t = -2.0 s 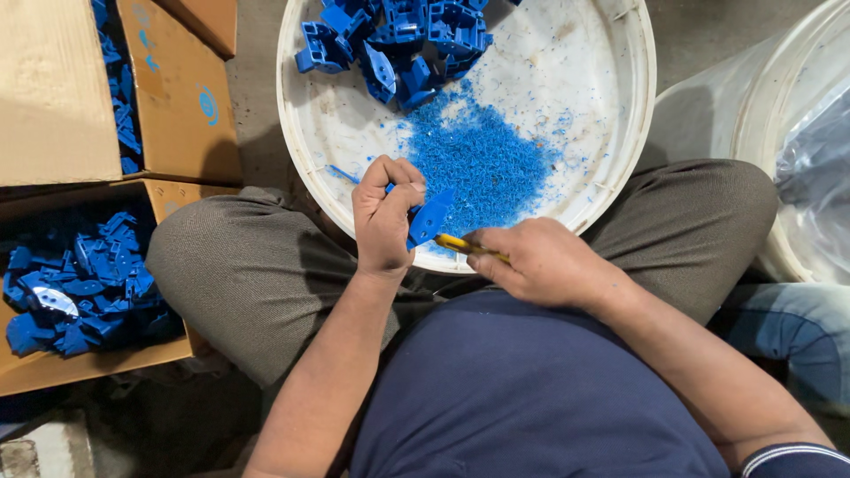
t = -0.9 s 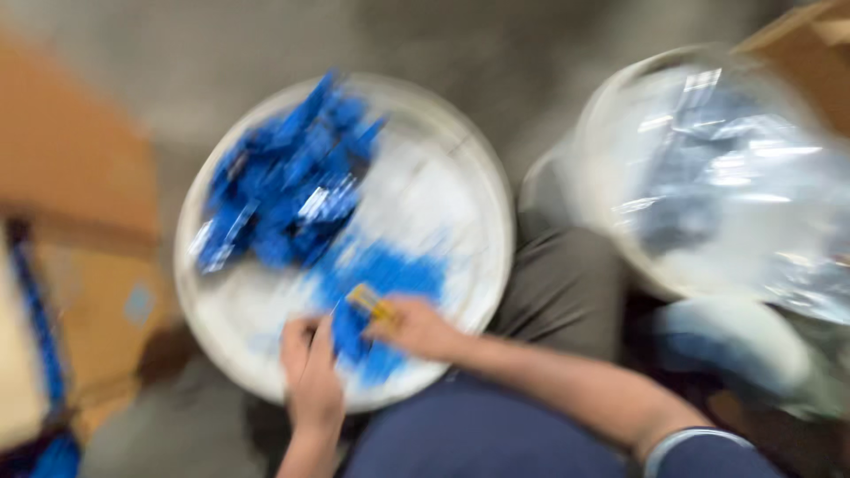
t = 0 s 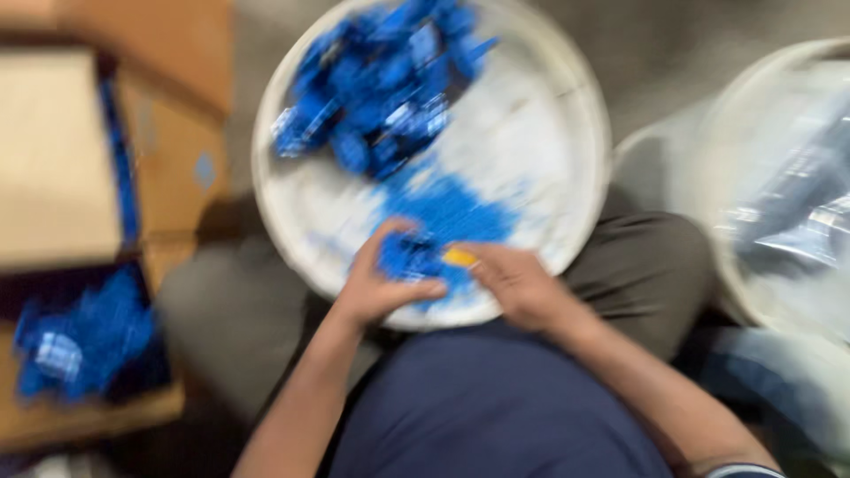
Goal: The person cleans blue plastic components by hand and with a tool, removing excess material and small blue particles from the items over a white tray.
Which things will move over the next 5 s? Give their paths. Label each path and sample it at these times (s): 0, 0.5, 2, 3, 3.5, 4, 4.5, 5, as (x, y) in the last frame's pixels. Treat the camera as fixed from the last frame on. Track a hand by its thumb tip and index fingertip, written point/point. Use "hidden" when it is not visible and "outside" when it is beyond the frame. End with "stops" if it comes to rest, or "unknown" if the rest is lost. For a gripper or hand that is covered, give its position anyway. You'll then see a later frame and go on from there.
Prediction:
yellow utility knife: (461, 258) (437, 284) (432, 276) (435, 265) (444, 271) stops
blue plastic housing: (412, 258) (412, 275) (409, 270) (413, 266) (407, 267) (409, 272) stops
left hand: (438, 303)/(416, 245) (430, 315)/(427, 266) (447, 291)/(426, 255) (455, 277)/(417, 247) (446, 288)/(421, 249) (444, 297)/(425, 254) (447, 294)/(426, 255) (431, 283)/(413, 247)
right hand: (471, 274)/(457, 255) (445, 293)/(446, 274) (449, 288)/(442, 269) (450, 280)/(440, 258) (451, 281)/(451, 265) (450, 284)/(450, 270) (449, 285)/(449, 270) (451, 276)/(452, 272)

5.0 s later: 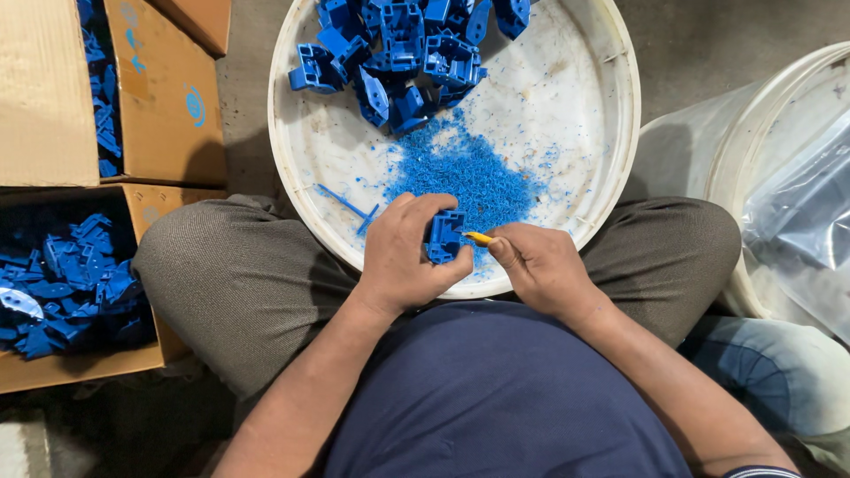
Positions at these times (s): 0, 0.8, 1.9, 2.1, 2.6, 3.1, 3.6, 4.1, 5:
yellow utility knife: (481, 239) (478, 240) (471, 226) (470, 232) (466, 233) (479, 219) (474, 237) (474, 236) (472, 245)
left hand: (467, 247)/(452, 206) (465, 253)/(458, 212) (491, 246)/(457, 205) (491, 251)/(457, 208) (490, 246)/(458, 206) (483, 241)/(457, 205) (480, 259)/(458, 207) (480, 257)/(458, 209) (463, 264)/(463, 218)
right hand: (487, 243)/(486, 239) (482, 243)/(492, 246) (486, 233)/(481, 235) (483, 234)/(482, 242) (478, 243)/(477, 240) (483, 232)/(475, 228) (484, 247)/(477, 224) (483, 244)/(474, 227) (481, 253)/(478, 234)

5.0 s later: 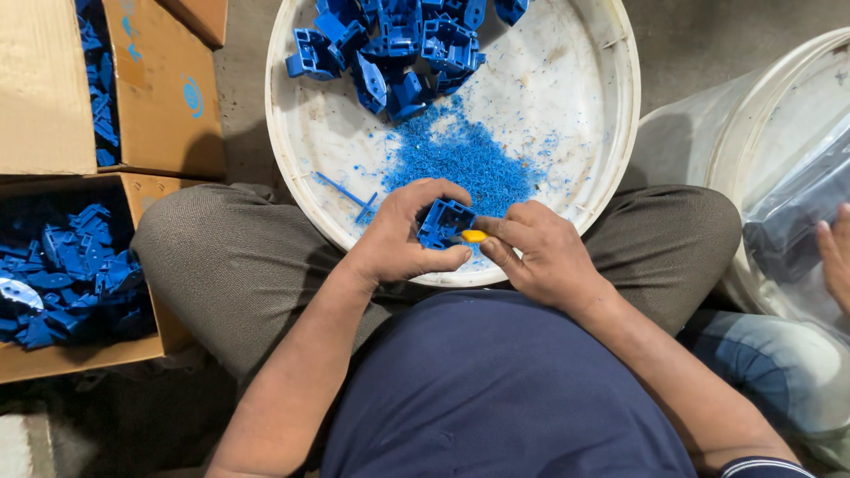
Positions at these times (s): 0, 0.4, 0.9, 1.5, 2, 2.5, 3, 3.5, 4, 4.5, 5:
yellow utility knife: (474, 236) (471, 237) (469, 227) (473, 240) (526, 208) (516, 177) (481, 204) (464, 218) (488, 205) (482, 219) (482, 227)
blue plastic housing: (446, 224) (450, 228) (447, 220) (452, 229) (454, 211) (452, 198) (413, 197) (420, 208) (425, 209) (431, 225) (433, 225)
left hand: (465, 255)/(465, 209) (469, 261)/(470, 212) (479, 247)/(468, 203) (474, 260)/(470, 210) (476, 243)/(462, 178) (434, 192)/(437, 159) (417, 178)/(422, 168) (430, 182)/(421, 177) (398, 167)/(409, 183) (407, 170)/(419, 199) (409, 168)/(421, 195)
right hand: (483, 245)/(479, 225) (477, 248)/(482, 225) (483, 237)/(478, 221) (482, 245)/(493, 246) (497, 228)/(491, 202) (487, 198)/(485, 185) (488, 208)/(471, 197) (465, 221)/(460, 220) (474, 213)/(470, 196) (446, 237)/(476, 219) (447, 237)/(484, 235)

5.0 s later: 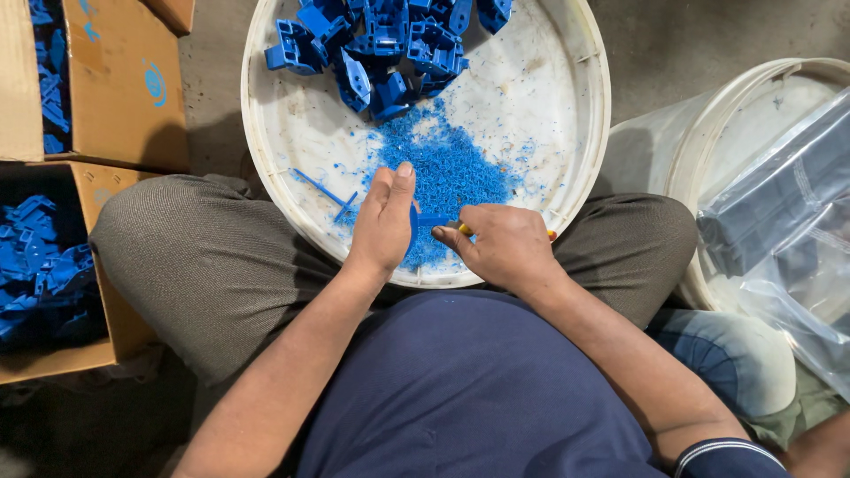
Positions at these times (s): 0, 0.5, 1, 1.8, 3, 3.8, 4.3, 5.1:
yellow utility knife: (469, 230) (469, 227) (469, 231) (483, 212) (483, 220) (508, 175) (562, 41) (586, 207)
blue plastic housing: (494, 13) (494, 13) (494, 13) (494, 13) (494, 13) (494, 13) (518, 58) (525, 197)
left hand: (400, 166)/(410, 195) (405, 171)/(429, 194) (409, 171)/(436, 195) (419, 183)/(420, 209) (411, 183)/(421, 200) outside (464, 234)/(456, 204) (520, 181)/(500, 144)
right hand: (434, 237)/(470, 238) (434, 242)/(466, 238) (436, 239)/(466, 243) (441, 236)/(480, 214) (440, 233)/(483, 228) (492, 177)/(498, 171) (537, 55)/(565, 38) (577, 172)/(575, 169)

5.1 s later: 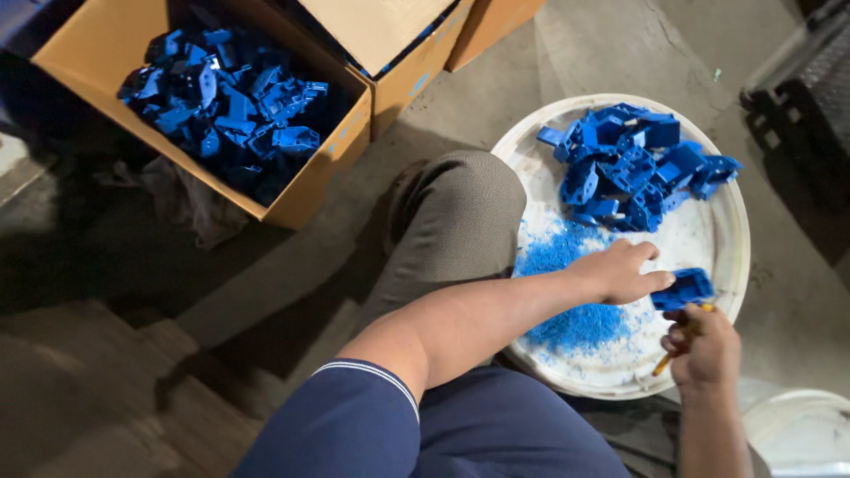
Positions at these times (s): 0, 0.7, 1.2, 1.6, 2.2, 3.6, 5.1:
yellow utility knife: (683, 339) (616, 264) (607, 260) (604, 257) (587, 269) (597, 264) (614, 262)
blue plastic housing: (681, 289) (633, 255) (626, 247) (618, 247) stops
left hand: (671, 281)/(656, 251) (614, 227)/(595, 242) (603, 230)/(593, 235) (600, 229)/(591, 232) (606, 226)/(596, 229) (607, 219)/(597, 223) (588, 216)/(590, 224)
right hand: (691, 308)/(689, 306) (572, 277)/(608, 262) (565, 266)/(604, 265) (563, 265)/(602, 265) (557, 261)/(585, 273) (567, 255)/(592, 277) (572, 266)/(608, 265)

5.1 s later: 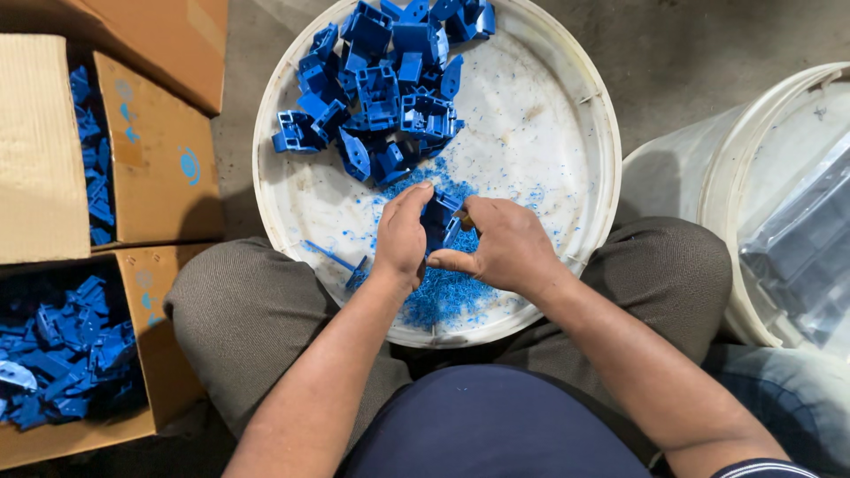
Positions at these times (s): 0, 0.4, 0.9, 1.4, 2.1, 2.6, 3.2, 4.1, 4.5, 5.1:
yellow utility knife: (469, 219) (472, 214) (471, 230) (475, 211) (476, 225) (475, 216) (466, 218) (452, 220) stops
blue plastic housing: (440, 219) (441, 220) (444, 221) (439, 202) (444, 202) (432, 216) (436, 219) (437, 230) stops
left hand: (421, 189)/(435, 188) (421, 192)/(434, 195) (423, 189)/(433, 207) (427, 195)/(438, 200) (433, 216)/(435, 211) (423, 184)/(429, 200) (426, 177)/(426, 211) (433, 184)/(433, 214) stops
right hand: (431, 265)/(471, 221) (431, 269)/(473, 220) (438, 251)/(474, 243) (443, 235)/(479, 226) (441, 234)/(484, 237) (437, 245)/(466, 214) (433, 260)/(468, 223) (453, 229)/(454, 224) stops

